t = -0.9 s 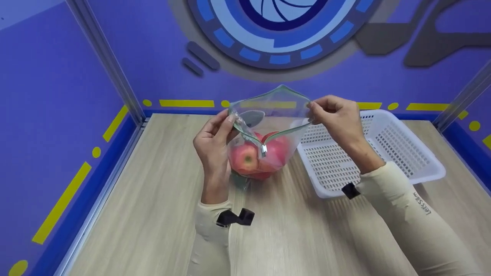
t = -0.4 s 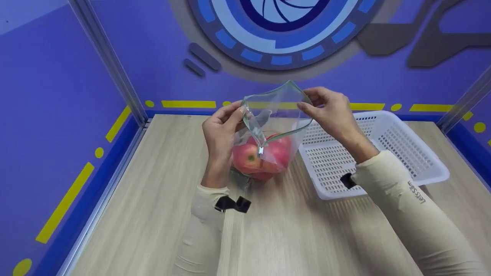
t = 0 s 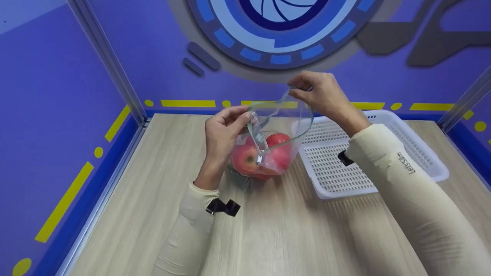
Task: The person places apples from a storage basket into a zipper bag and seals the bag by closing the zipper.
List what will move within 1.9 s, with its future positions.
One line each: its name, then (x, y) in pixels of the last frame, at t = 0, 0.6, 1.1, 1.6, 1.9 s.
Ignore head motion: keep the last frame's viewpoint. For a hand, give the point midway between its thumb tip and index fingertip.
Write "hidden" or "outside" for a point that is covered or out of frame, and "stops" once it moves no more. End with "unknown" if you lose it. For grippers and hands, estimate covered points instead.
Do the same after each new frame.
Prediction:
clear zipper bag of apples: (270, 138) (275, 136) (266, 131) (256, 115) (254, 100)
left hand: (253, 115) (271, 167) (239, 138) (219, 92) (213, 69)
right hand: (291, 93) (293, 93) (307, 92) (307, 86) (304, 64)

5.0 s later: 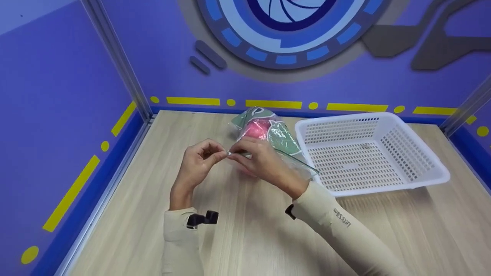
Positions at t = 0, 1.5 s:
clear zipper bag of apples: (267, 140) (257, 143)
left hand: (230, 156) (209, 147)
right hand: (231, 159) (303, 154)

